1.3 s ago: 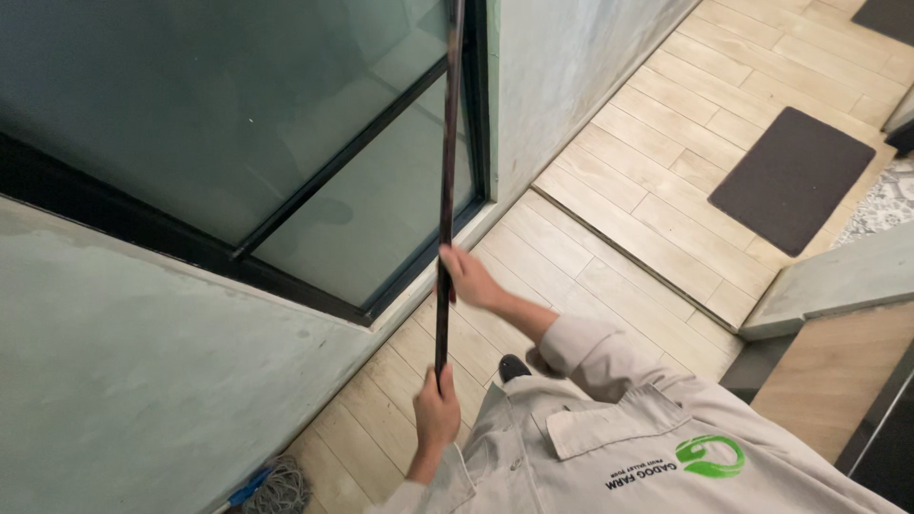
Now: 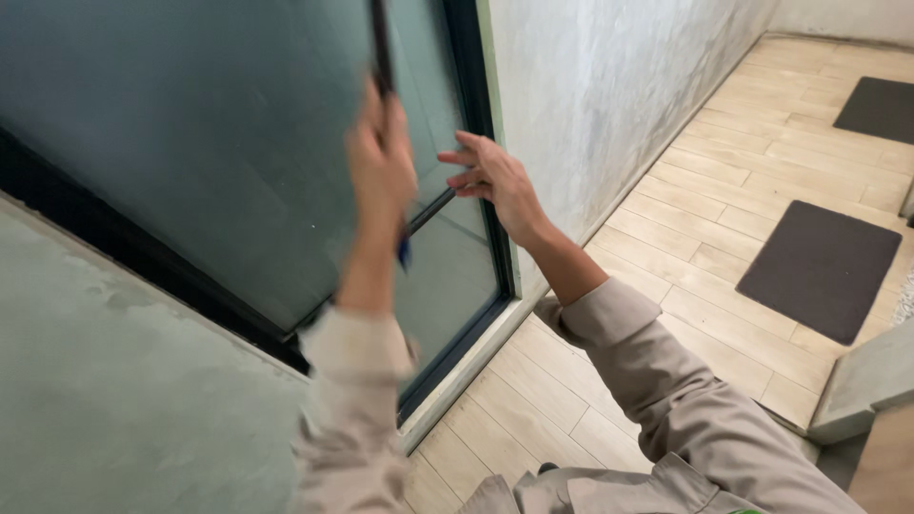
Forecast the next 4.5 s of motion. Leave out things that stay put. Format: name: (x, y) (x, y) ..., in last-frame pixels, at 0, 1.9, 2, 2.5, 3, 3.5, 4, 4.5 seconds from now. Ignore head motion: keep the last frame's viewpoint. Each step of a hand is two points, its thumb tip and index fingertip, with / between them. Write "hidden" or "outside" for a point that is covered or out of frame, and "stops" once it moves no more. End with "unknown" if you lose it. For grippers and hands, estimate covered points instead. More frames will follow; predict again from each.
red broom with long dark handle and blue tip: (381, 50) hidden (327, 65) (469, 263) (405, 240) (434, 247) (431, 251) (413, 243)
right hand: (489, 146)/(461, 137) (435, 229)/(414, 188) (445, 226)/(422, 192) (450, 352)/(451, 356) (406, 284)/(400, 267) (427, 279)/(423, 245) (426, 273)/(412, 247) (405, 240)/(379, 221)

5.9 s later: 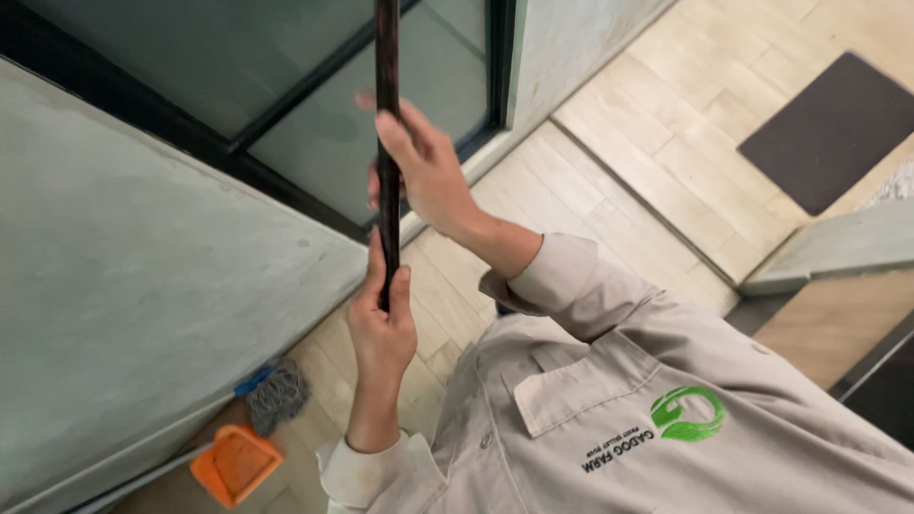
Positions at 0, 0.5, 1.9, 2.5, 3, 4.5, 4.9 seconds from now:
red broom with long dark handle and blue tip: (387, 100) (468, 200) (455, 114) (518, 23) (566, 15) outside outside
left hand: (404, 273)/(380, 236) (451, 353)/(439, 326) (473, 173)/(439, 128) (516, 221)/(493, 180) (567, 219)/(541, 175) outside outside
right hand: (390, 128)/(366, 106) (448, 265)/(446, 281) outside/(432, 15) (511, 49)/(498, 103) (559, 35)/(548, 88) outside outside

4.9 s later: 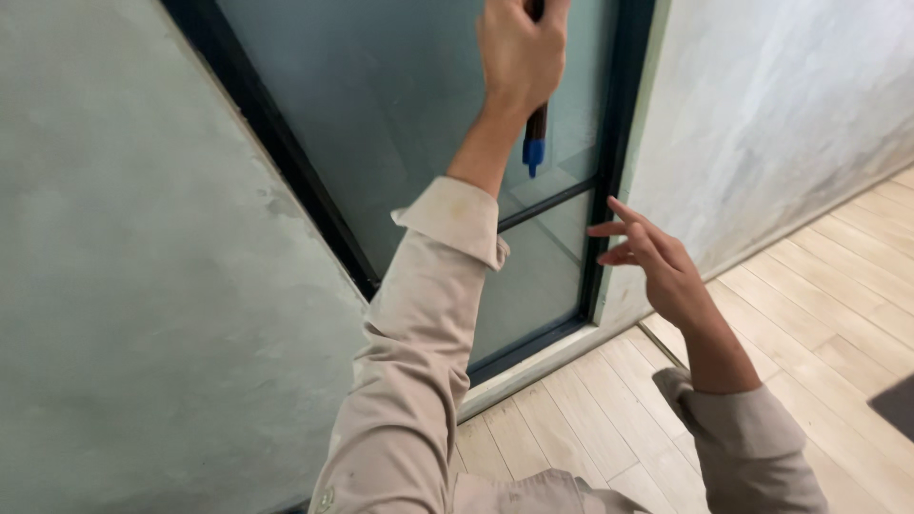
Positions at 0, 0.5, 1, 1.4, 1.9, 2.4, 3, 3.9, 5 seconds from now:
red broom with long dark handle and blue tip: (537, 117) (372, 98) (52, 62) (183, 172) (225, 143) (275, 206) (188, 106) (437, 103) (302, 162)
right hand: (634, 224)/(608, 201) (552, 226)/(524, 221) (514, 253)/(487, 253) (499, 284)/(478, 282) (497, 289)/(479, 285) (501, 285)/(496, 296) (473, 320)/(457, 318) (516, 251)/(502, 272) (545, 332)/(514, 335)

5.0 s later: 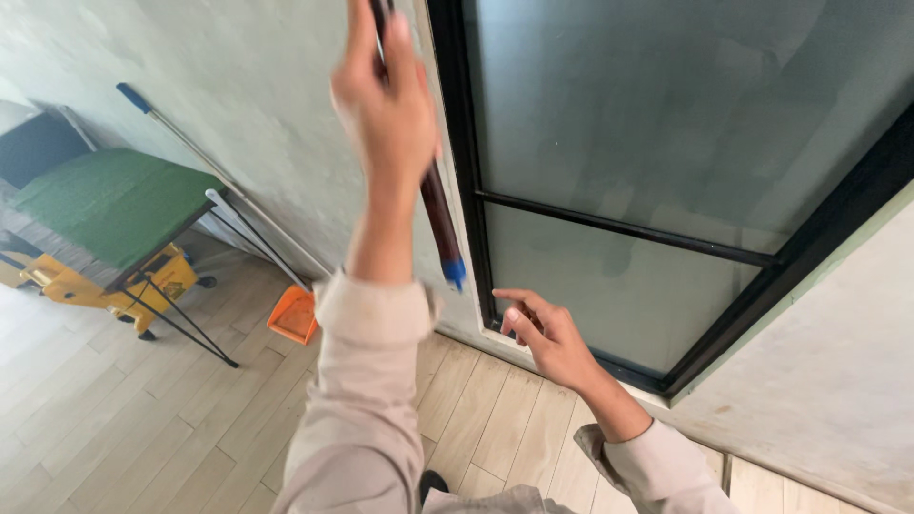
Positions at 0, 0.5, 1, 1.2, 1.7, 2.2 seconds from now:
red broom with long dark handle and blue tip: (386, 36) (445, 201) (467, 188) (456, 148) (477, 146) (460, 242)
left hand: (400, 40)/(381, 12) outside (464, 39)/outside (476, 192)/(444, 158) (488, 170)/(459, 135) (454, 149)/(423, 112)
right hand: (510, 311)/(496, 295) (532, 321)/(516, 308) (535, 332)/(520, 320) (543, 339)/(528, 330) (541, 349)/(524, 345) (569, 370)/(553, 365)

